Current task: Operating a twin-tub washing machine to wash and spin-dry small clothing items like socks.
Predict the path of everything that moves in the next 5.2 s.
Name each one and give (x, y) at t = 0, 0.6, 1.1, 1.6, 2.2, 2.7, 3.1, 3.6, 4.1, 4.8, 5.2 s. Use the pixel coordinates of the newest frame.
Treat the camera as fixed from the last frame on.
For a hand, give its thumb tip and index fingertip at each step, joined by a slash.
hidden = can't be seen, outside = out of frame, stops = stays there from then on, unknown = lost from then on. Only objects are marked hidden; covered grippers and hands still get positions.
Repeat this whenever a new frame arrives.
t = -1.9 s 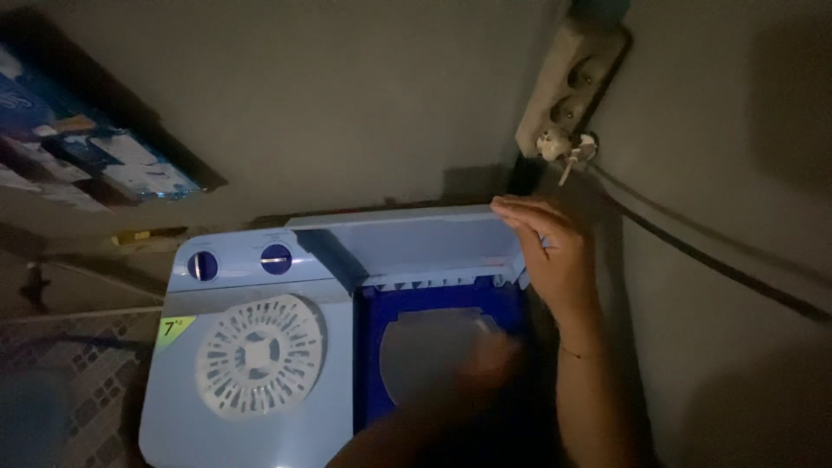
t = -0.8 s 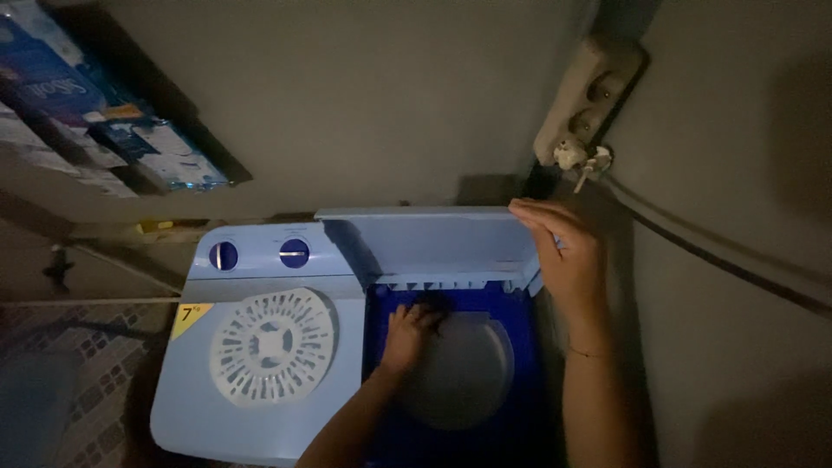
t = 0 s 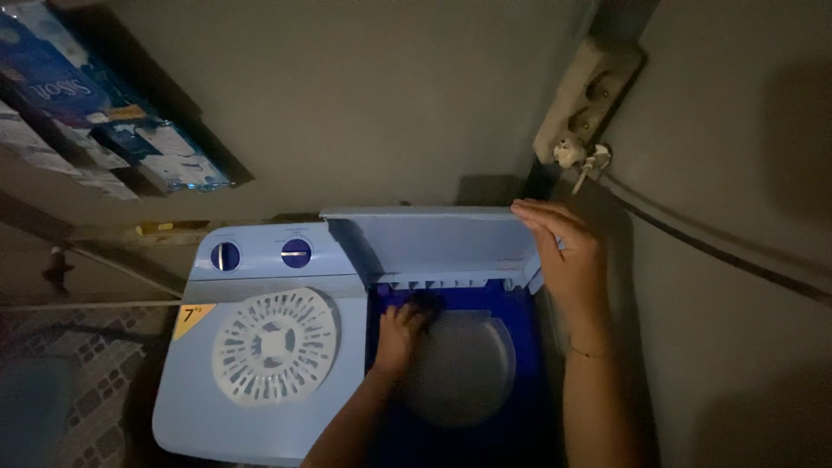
light blue spin tub lid: (438, 242) (439, 260) (438, 296) (437, 326) (448, 347) (453, 363) stops
black sock: (421, 308) (333, 303) (325, 288) (334, 300) (348, 336) (382, 357) (394, 346) (403, 337) (407, 313) (422, 286) (429, 299)
left hand: (418, 329)/(428, 311) (331, 312)/(328, 291) (324, 302)/(325, 275) (327, 319)/(340, 294) (334, 351)/(359, 329) (376, 364)/(396, 350) (393, 355)/(410, 341) (395, 348)/(413, 330) (408, 334)/(414, 309) (432, 304)/(432, 291) (439, 320)/(444, 306)
right hand: (530, 217)/(518, 207) (523, 266)/(523, 243) (500, 326)/(508, 291) (469, 373)/(457, 322) (439, 432)/(405, 374) (428, 437)/(386, 404) (421, 411)/(386, 394) (440, 416)/(413, 357) (439, 356)/(423, 319) (460, 328)/(454, 293) (460, 328)/(451, 298)

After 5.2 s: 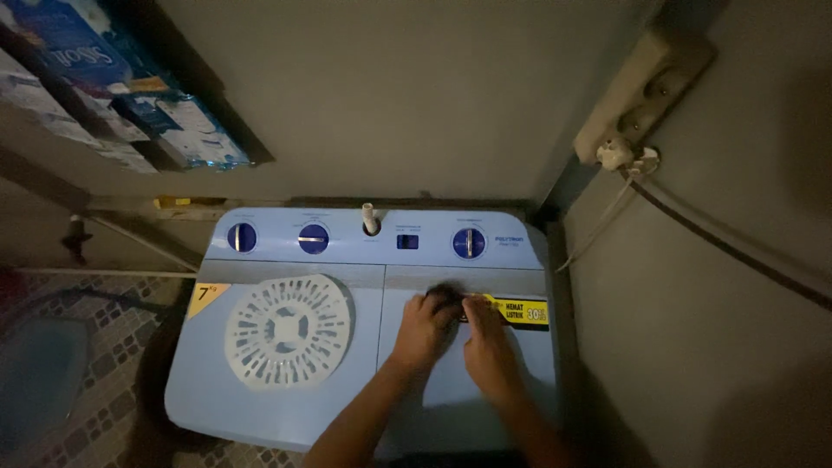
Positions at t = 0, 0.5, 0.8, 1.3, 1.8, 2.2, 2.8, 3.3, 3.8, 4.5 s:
black sock: (445, 299) (453, 317) (459, 311) (468, 293) (479, 334) (495, 300) (507, 285) (446, 323) (432, 316) (377, 247)
left hand: (453, 321)/(460, 307) (460, 345)/(466, 329) (462, 340)/(471, 316) (455, 307)/(457, 281) (466, 348)/(468, 324) (481, 318)/(485, 290) (494, 303)/(497, 275) (445, 334)/(440, 316) (423, 335)/(421, 316) (373, 268)/(366, 247)
right hand: (474, 330)/(468, 299) (472, 336)/(471, 300) (466, 337)/(472, 301) (476, 308)/(478, 285) (487, 355)/(491, 334) (506, 315)/(508, 294) (515, 301)/(522, 281) (460, 334)/(460, 311) (447, 328)/(443, 305) (398, 250)/(382, 232)

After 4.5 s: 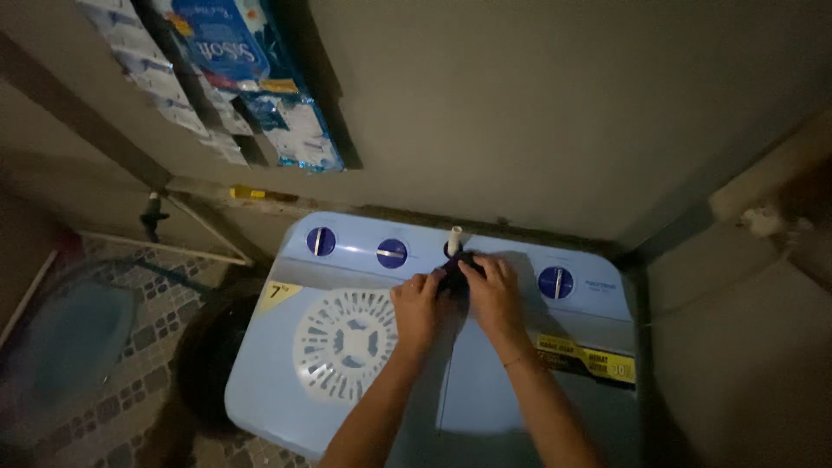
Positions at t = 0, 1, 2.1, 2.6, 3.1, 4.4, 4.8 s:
black sock: (454, 274) (433, 262) (456, 236) (432, 235) (470, 283) (530, 317) (509, 309)
left hand: (446, 296)/(442, 273) (424, 279)/(422, 252) (456, 228)/(470, 214) (410, 216)/(418, 209) (460, 284)/(469, 271) (523, 326)/(524, 304) (495, 303)/(488, 302)
right hand: (474, 281)/(462, 260) (439, 272)/(446, 249) (477, 272)/(477, 259) (477, 274)/(479, 263) (492, 275)/(478, 257) (540, 307)/(539, 293) (584, 324)/(583, 307)

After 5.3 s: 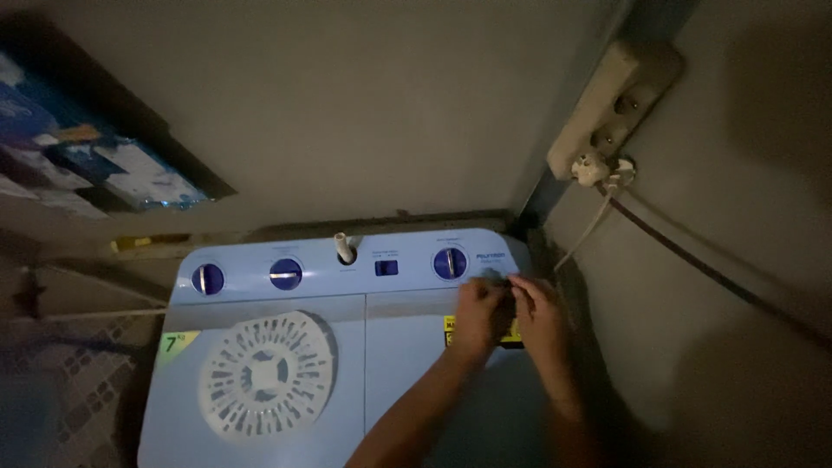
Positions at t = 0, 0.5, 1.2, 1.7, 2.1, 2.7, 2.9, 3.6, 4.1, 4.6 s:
black sock: (506, 306) (531, 302) (429, 322) (414, 349) (386, 314) (370, 317) (375, 353) (380, 340) (369, 385) (349, 392)
left hand: (504, 309)/(504, 288) (537, 314)/(538, 292) (427, 341)/(419, 316) (401, 363)/(402, 344) (368, 322)/(371, 302) (356, 325)/(355, 305) (362, 370)/(362, 348) (368, 353)/(369, 324) (378, 407)/(372, 392) (361, 408)/(348, 400)
right hand: (516, 288)/(513, 276) (537, 288)/(532, 277) (440, 324)/(432, 305) (428, 353)/(428, 337) (399, 316)/(404, 301) (381, 319)/(387, 305) (392, 360)/(396, 341) (389, 339)/(393, 322) (377, 372)/(370, 349) (320, 339)/(332, 315)

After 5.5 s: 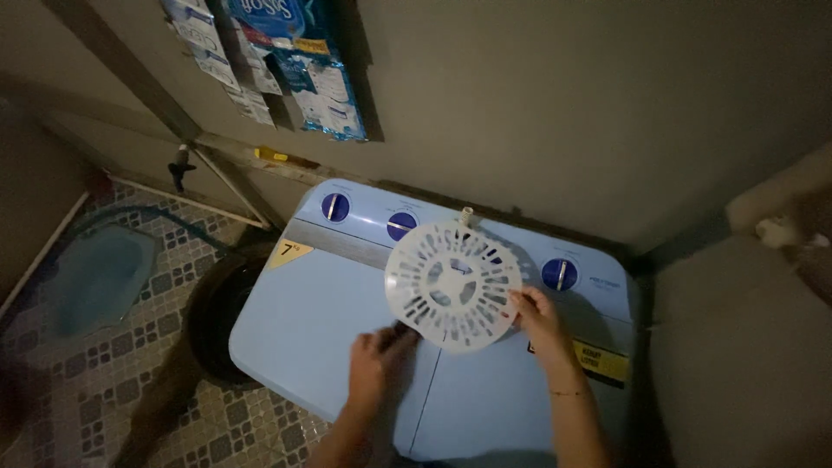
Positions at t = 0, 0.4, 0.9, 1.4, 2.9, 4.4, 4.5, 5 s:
black sock: (399, 334) (388, 276) (352, 252) (408, 274) (402, 306) stops
white perforated plastic disc: (452, 285) (466, 304) (490, 326) (503, 336) (530, 324) (537, 322) (537, 323) (541, 327)
left hand: (412, 339)/(417, 334) (399, 310)/(401, 301) (356, 277)/(359, 263) (410, 303)/(418, 291) (507, 448)/(536, 392) outside/(587, 466) outside/(587, 467) outside/(585, 456)
right hand: (516, 296)/(508, 293) (530, 303)/(522, 306) (559, 310)/(547, 310) (573, 309)/(562, 310) (605, 310)/(590, 311) (612, 315)/(596, 310) stops

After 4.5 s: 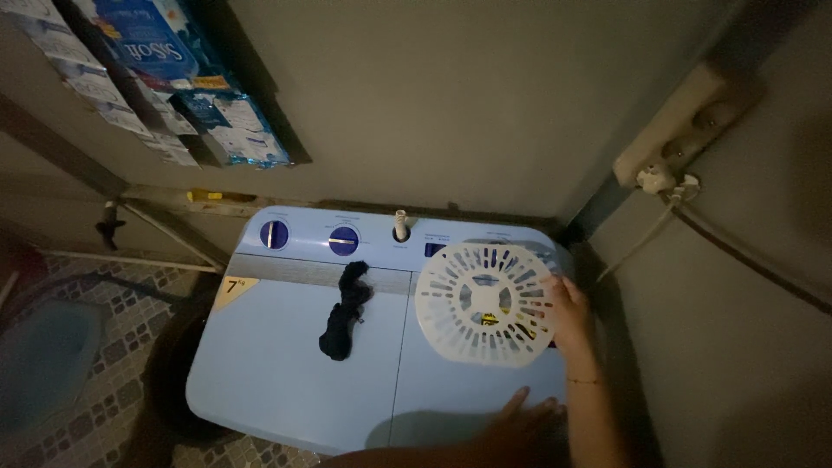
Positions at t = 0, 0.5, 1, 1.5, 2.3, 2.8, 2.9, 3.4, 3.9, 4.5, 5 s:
light blue spin tub lid: (485, 368) (485, 368) (494, 366) (508, 362) (531, 308) (522, 254) (523, 250) (522, 256) stops
white perforated plastic disc: (486, 300) (488, 302) (499, 299) (507, 272) (530, 184) (552, 116) (556, 113) (516, 197) (488, 298) stops
left hand: (551, 464)/(563, 425) (551, 453)/(557, 415) outside/(586, 447) outside/(545, 448) (517, 334)/(524, 311) (458, 222)/(467, 209) (453, 221)/(458, 199) (438, 242)/(433, 221) (416, 296)/(417, 290) (428, 304)/(430, 302) (435, 306)/(436, 304)
right hand: (556, 279)/(545, 278) (557, 277)/(544, 283) (569, 273)/(554, 277) (591, 246)/(576, 249) (645, 144)/(624, 147) (687, 107)/(670, 102) (691, 116)/(676, 105) (633, 229)/(625, 219) (563, 307)/(555, 302) (489, 374)/(497, 362) (470, 429)/(474, 428)

